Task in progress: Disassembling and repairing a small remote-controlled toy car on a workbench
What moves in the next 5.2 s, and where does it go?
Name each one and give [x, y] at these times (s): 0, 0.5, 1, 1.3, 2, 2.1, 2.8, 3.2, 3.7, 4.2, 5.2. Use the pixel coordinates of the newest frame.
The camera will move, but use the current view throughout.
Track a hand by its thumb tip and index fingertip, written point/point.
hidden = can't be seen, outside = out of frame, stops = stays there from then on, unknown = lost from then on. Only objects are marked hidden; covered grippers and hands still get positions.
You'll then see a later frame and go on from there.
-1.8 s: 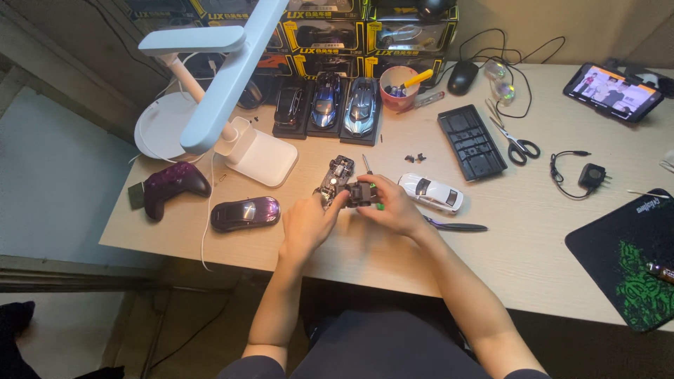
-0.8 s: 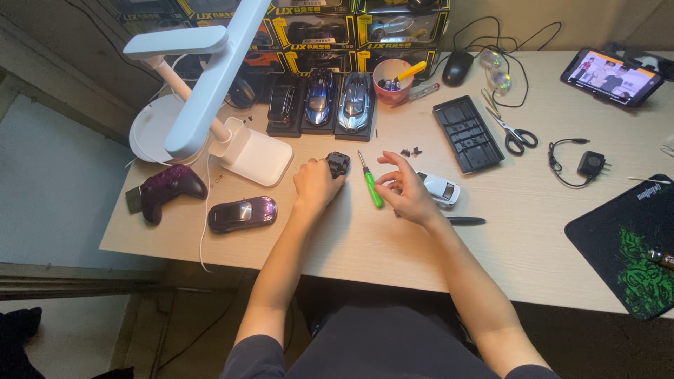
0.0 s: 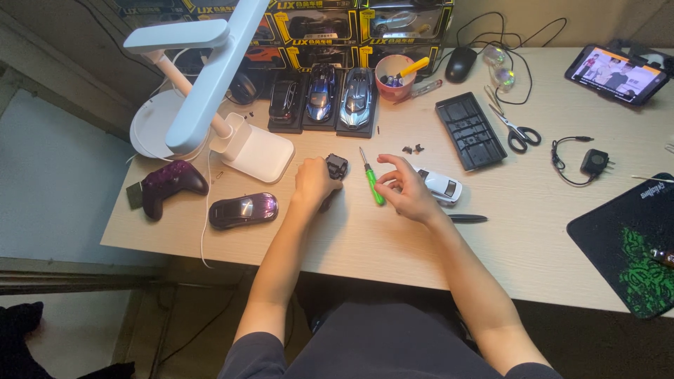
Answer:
black toy car chassis with wiring: [334, 176] [349, 171] [370, 160] [372, 156] [374, 156] [374, 156] [378, 160] stops
black toy car seat insert: [336, 165] [352, 155] [373, 137] [375, 132] [371, 133] [372, 133] [375, 137] stops
left hand: [336, 184]/[321, 171] [360, 171]/[337, 167] [384, 160]/[362, 152] [383, 142]/[371, 144] [368, 148]/[365, 141] [370, 148]/[367, 142] [375, 150]/[372, 145] [367, 139]/[372, 145] [368, 143]/[371, 144] stops
right hand: [378, 188]/[379, 157] [366, 173]/[361, 172] [377, 150]/[374, 156] [383, 142]/[379, 143] [377, 145]/[374, 142] [378, 146]/[375, 142] [388, 137]/[378, 143] [385, 142]/[379, 146] stops

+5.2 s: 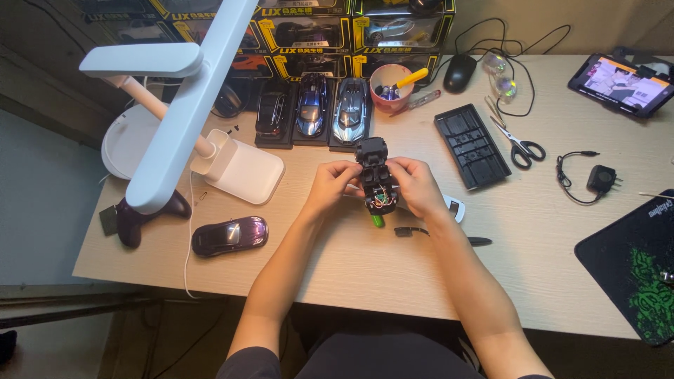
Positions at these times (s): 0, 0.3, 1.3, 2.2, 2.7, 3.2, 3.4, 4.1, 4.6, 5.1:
black toy car chassis with wiring: [378, 186] [378, 186] [379, 183] [374, 188] [374, 202] [371, 202] [370, 186] [377, 180] stops
black toy car seat insert: [374, 162] [374, 161] [376, 159] [373, 163] [373, 180] [367, 180] [360, 166] [370, 155] stops
left hand: [362, 167]/[366, 169] [365, 167]/[367, 168] [368, 165]/[370, 165] [372, 182]/[367, 171] [369, 170]/[368, 167] [358, 162]/[359, 166] [349, 152]/[350, 152] [375, 173]/[369, 163] [373, 173]/[367, 163] [360, 164]/[359, 156]
right hand: [385, 163]/[376, 165] [388, 163]/[378, 164] [391, 160]/[382, 162] [388, 163]/[375, 167] [383, 165]/[376, 167] [379, 169]/[369, 171] [371, 174]/[364, 169] [380, 168]/[376, 163] stops

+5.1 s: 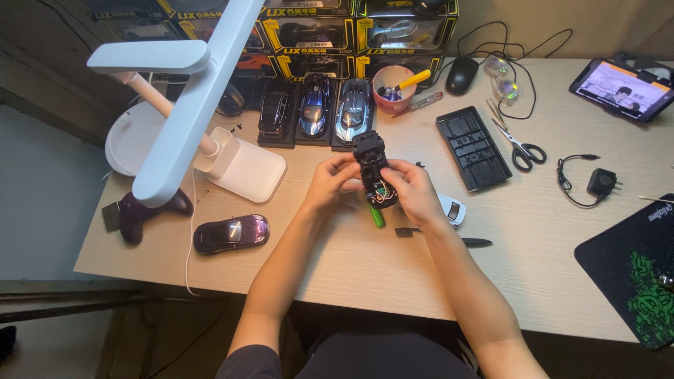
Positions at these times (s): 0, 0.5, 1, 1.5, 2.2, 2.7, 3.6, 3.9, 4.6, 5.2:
black toy car chassis with wiring: [377, 181] [377, 187] [369, 181] [366, 170] [341, 197] [319, 210] [326, 209] stops
purple toy car: [231, 233] [231, 233] [231, 233] [231, 233] [231, 233] [231, 233] [231, 233] [237, 233] [262, 222] [283, 200]
black toy car seat insert: [371, 156] [362, 167] [355, 163] [352, 158] [330, 209] [312, 223] [322, 221] stops
left hand: [362, 164]/[361, 156] [371, 173]/[364, 154] [361, 166]/[353, 154] [352, 156]/[339, 139] [343, 226]/[319, 203] [324, 232]/[296, 220] [300, 251]/[282, 227] [226, 265]/[228, 216] [265, 246]/[249, 217] [289, 217]/[260, 196]
right hand: [382, 169]/[377, 163] [377, 182]/[374, 169] [377, 182]/[377, 166] [380, 173]/[381, 157] [367, 182]/[368, 168] [353, 212]/[357, 185] [424, 162]/[423, 161] [432, 159]/[431, 158] [438, 159]/[435, 159] [431, 167]/[430, 164]

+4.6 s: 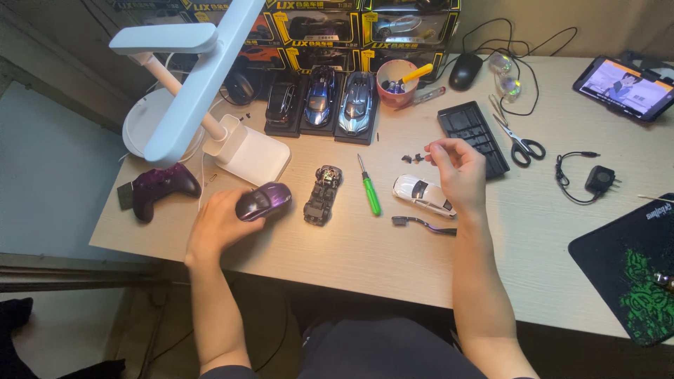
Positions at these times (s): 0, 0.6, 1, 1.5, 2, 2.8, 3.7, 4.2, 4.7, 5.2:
black toy car chassis with wiring: [323, 192] [323, 192] [323, 192] [323, 192] [323, 192] [334, 175] [365, 163] [372, 170] [372, 176] [372, 177]
white toy car body shell: [423, 195] [423, 195] [424, 191] [423, 187] [426, 159] [418, 156] [404, 153] [390, 153] [375, 163] [373, 164]
purple toy car: [263, 201] [283, 180] [255, 202] [259, 207] [253, 210] stops
black toy car seat insert: [319, 203] [319, 203] [319, 203] [319, 203] [319, 203] [329, 184] [375, 174] [381, 179] hidden hidden
left hand: [265, 224]/[252, 196] [289, 196]/[262, 175] [262, 219]/[237, 200] [260, 225]/[243, 199] [311, 211]/[291, 192] [335, 202]/[325, 182] [358, 162]/[365, 151] [368, 169]/[373, 158] [372, 174]/[373, 163] [374, 176]/[374, 161]
right hand: [433, 145]/[431, 146] [427, 153]/[426, 150] [418, 205]/[423, 173] [420, 200]/[426, 177] [414, 175]/[437, 155] [406, 172]/[429, 150] [401, 167]/[420, 148] [392, 168]/[411, 141] [379, 177]/[398, 146] [377, 180]/[395, 149]

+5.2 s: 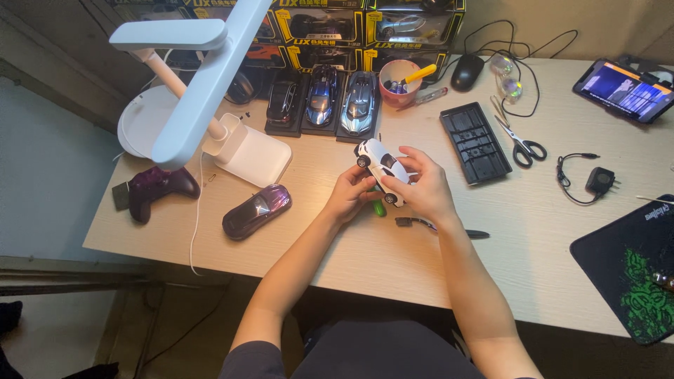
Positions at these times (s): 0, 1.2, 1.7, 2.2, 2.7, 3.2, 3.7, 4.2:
black toy car chassis with wiring: [376, 179] hidden hidden hidden hidden hidden [360, 170] [363, 164]
white toy car body shell: [385, 167] [379, 163] [369, 167] [364, 170] [361, 169] [378, 160] [378, 155] [388, 148]
left hand: [378, 177]/[377, 162] [377, 180]/[377, 165] [361, 166]/[369, 159] [346, 160]/[365, 157] [347, 155]/[364, 148] [368, 165]/[362, 143] [364, 166]/[354, 146] [357, 166]/[362, 150]
right hand: [382, 182]/[399, 150] [376, 182]/[394, 152] [375, 184]/[383, 165] [366, 192]/[375, 168] [370, 179]/[373, 163] [372, 182]/[388, 160] [379, 169]/[387, 155] [389, 162]/[393, 149]

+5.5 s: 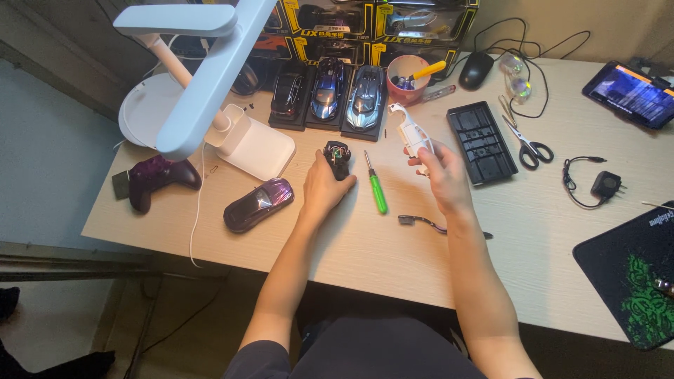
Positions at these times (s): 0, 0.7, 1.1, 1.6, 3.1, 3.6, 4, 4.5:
black toy car chassis with wiring: [337, 161] [326, 177] stops
white toy car body shell: [415, 139] [413, 139] [409, 141] [400, 147] [399, 152] stops
black toy car seat insert: [340, 172] hidden hidden [326, 188] stops
small black dashboard piece: hidden hidden [370, 154] [397, 137] [390, 137] stops
left hand: [354, 180]/[319, 153] [363, 176]/[359, 168] [366, 160]/[367, 156] [394, 144]/[393, 146] [392, 141]/[380, 119] [391, 143]/[382, 138] [387, 144]/[381, 137] [391, 149]/[380, 137]
right hand: [420, 147]/[417, 140] [421, 147]/[415, 141] [432, 144]/[402, 145] [420, 151]/[399, 155] [412, 147]/[396, 166] stops

